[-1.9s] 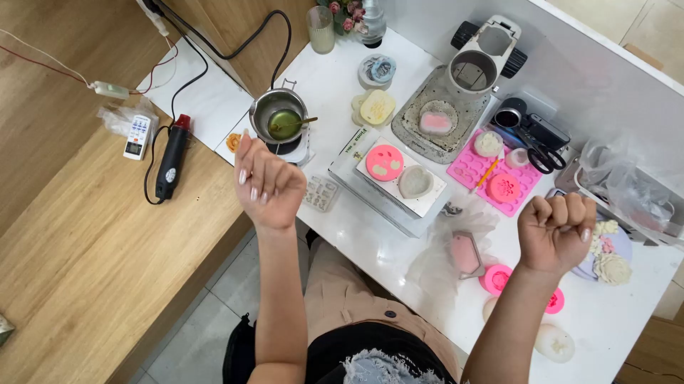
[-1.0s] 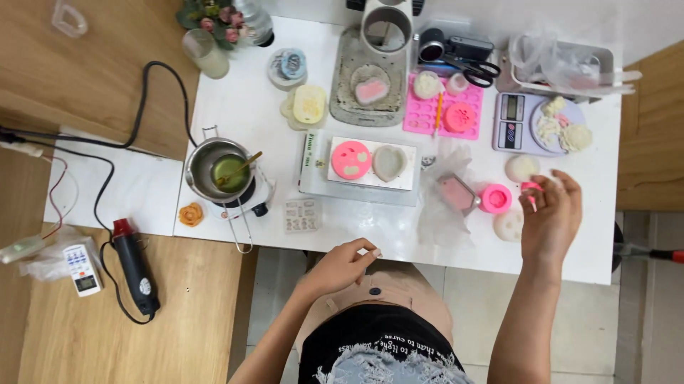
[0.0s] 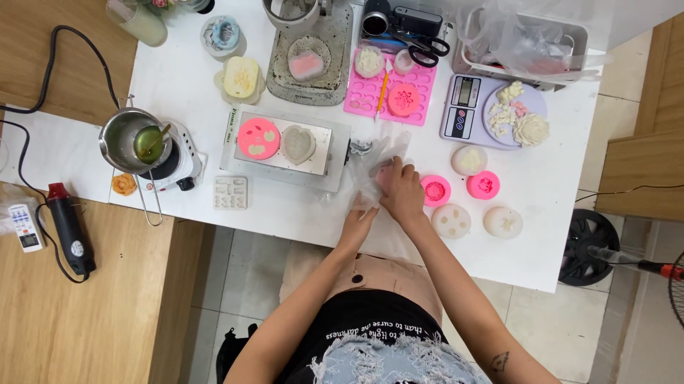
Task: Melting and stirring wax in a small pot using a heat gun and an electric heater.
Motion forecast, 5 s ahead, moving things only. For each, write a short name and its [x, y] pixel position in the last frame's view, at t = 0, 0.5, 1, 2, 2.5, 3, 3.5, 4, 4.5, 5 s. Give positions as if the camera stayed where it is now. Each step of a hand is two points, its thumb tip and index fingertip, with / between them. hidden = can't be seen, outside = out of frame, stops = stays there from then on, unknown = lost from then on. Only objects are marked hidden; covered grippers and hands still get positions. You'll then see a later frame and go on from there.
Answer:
rectangular mold with pink wax: [385, 177] [435, 138] [411, 141] stops
left hand: [374, 208]/[363, 194] [355, 205]/[352, 195] [383, 222]/[386, 198] [389, 197]/[396, 206] [362, 214]/[372, 202] [364, 203]/[375, 193] [364, 227]/[394, 210] [383, 270]/[417, 269] [348, 209]/[354, 213] [358, 221]/[361, 220]
right hand: [388, 197]/[398, 157] [434, 165]/[451, 122] [439, 182]/[436, 170] [379, 230]/[371, 212] [381, 227]/[377, 214] [372, 219]/[375, 203] [419, 197]/[405, 176] [479, 197]/[457, 158] [443, 180]/[445, 179] [409, 198]/[411, 199]

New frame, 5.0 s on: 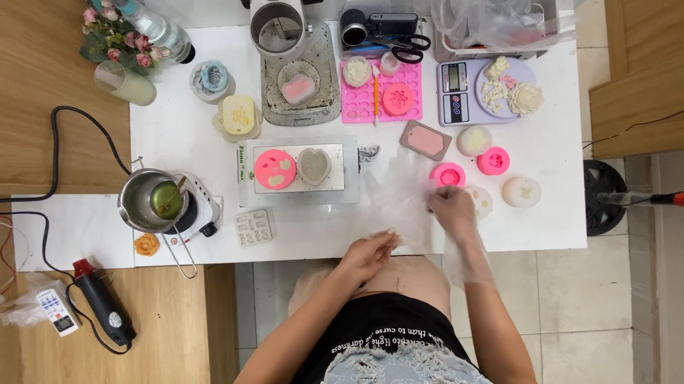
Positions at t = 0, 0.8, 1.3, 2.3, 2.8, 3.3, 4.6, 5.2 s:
left hand: [387, 233]/[389, 232] [340, 196]/[355, 155] [313, 203]/[279, 134] [2, 238]/[13, 173] outside outside [173, 238]/[172, 186] [110, 205]/[138, 149]
right hand: [431, 198]/[433, 198] [444, 169]/[453, 161] [334, 215]/[334, 201] [212, 335]/[193, 330] [166, 328]/[185, 302] [175, 222]/[194, 225] [210, 124]/[227, 136] [149, 326]/[103, 273]

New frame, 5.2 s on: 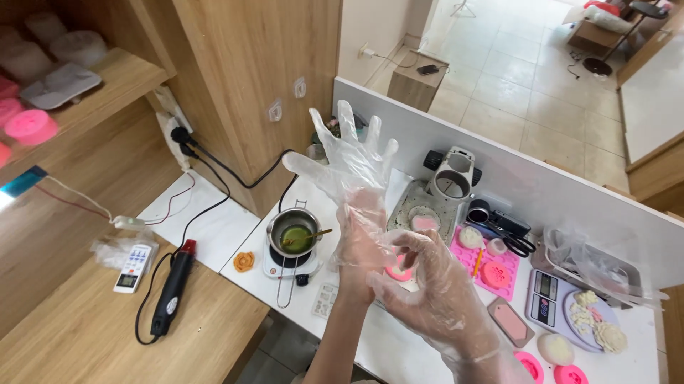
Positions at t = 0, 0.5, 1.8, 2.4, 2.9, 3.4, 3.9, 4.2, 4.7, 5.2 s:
round pink mold with pale wax shapes: [400, 266] [400, 266] [400, 266] [400, 266] [400, 266] [400, 266] [400, 266] [400, 266] [389, 259] [325, 238]
left hand: [346, 215]/[368, 199] [313, 226]/[330, 199] [161, 250]/[218, 190] [433, 362]/[407, 364] outside [408, 341]/[398, 348] [402, 336]/[395, 344] [396, 331]/[387, 335] [398, 283]/[378, 233] [338, 249]/[313, 214]
right hand: [373, 285]/[390, 237] [357, 282]/[359, 267] outside [441, 249]/[450, 252] [465, 265]/[469, 249] [388, 277]/[394, 253] [396, 269]/[404, 266] [392, 272]/[401, 269] [413, 271]/[421, 264] [351, 275]/[355, 252]

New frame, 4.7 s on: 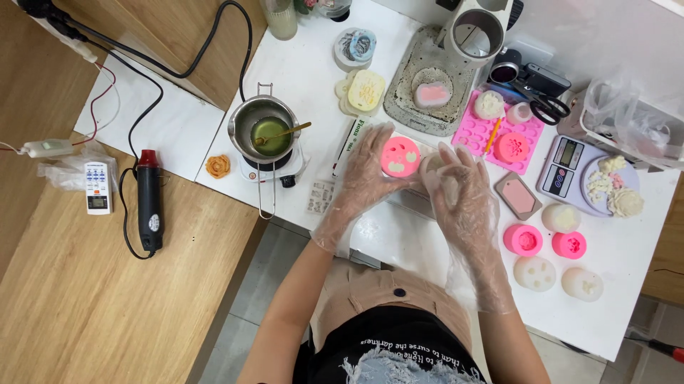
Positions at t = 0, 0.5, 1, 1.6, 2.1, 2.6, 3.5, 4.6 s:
round pink mold with pale wax shapes: [400, 157] [317, 148] [245, 132] [275, 164] [402, 168] [421, 164] [424, 157] [515, 226]
left hand: [411, 186]/[384, 125] [335, 162]/[294, 118] [247, 153]/[217, 112] [294, 184]/[253, 129] [415, 189]/[400, 137] [432, 188]/[423, 135] [429, 199]/[400, 121] [402, 213]/[340, 180]
right hand: [434, 182]/[445, 173] [355, 196]/[358, 169] [255, 181]/[254, 141] [341, 195]/[350, 176] [441, 214]/[485, 169] [450, 193]/[488, 151] [454, 200]/[492, 149] [495, 239]/[524, 205]

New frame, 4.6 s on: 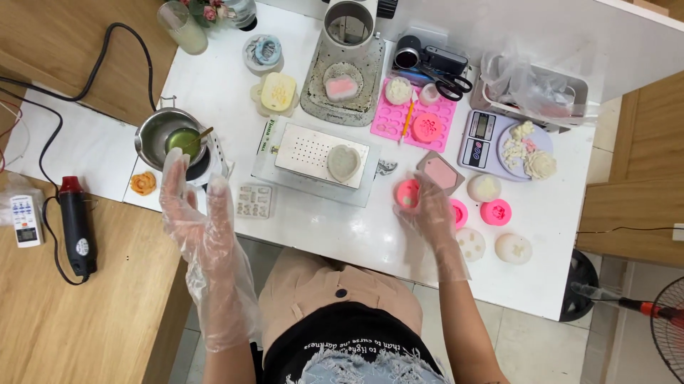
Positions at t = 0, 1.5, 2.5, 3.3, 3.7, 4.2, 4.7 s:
translucent heart-shaped mold: [343, 162] [343, 162] [343, 162] [343, 162] [343, 162] [329, 154] [289, 152]
black heat gun with red nozzle: [76, 227] [58, 218] [182, 70] [332, 101] [342, 101] [342, 104] [317, 107]
left hand: [224, 183]/[178, 162] [96, 227]/[81, 208] [204, 157]/[60, 43] [177, 112]/[29, 55] [272, 148]/[203, 99] [342, 179]/[310, 121] [313, 181]/[262, 123]
right hand: [398, 210]/[419, 174] [68, 294]/[114, 292] [133, 81]/[186, 20] [309, 85]/[338, 47] [325, 81]/[361, 51] [325, 84]/[359, 61] [302, 82]/[337, 65]

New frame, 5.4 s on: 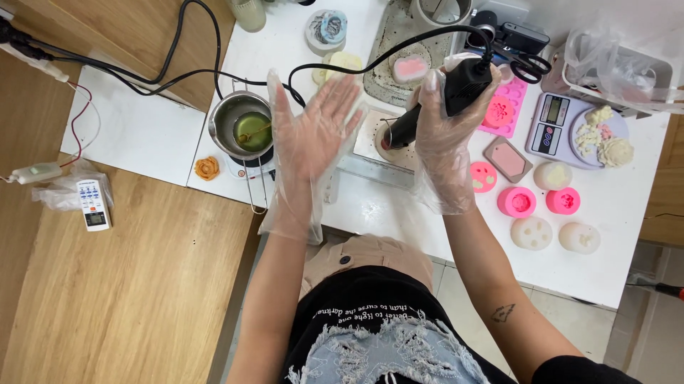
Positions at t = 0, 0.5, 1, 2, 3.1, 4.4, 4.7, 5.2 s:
left hand: [278, 89]/[337, 78] [190, 68]/[229, 26] [192, 87]/[211, 35] [201, 92]/[218, 41] [198, 95]/[225, 48] [173, 86]/[209, 41] stops
right hand: [429, 77]/[459, 66] [440, 72]/[474, 60] [433, 76]/[467, 64] [435, 74]/[470, 64] [435, 83]/[472, 70] [440, 92]/[469, 84] [440, 94]/[477, 83] [436, 77]/[463, 67]

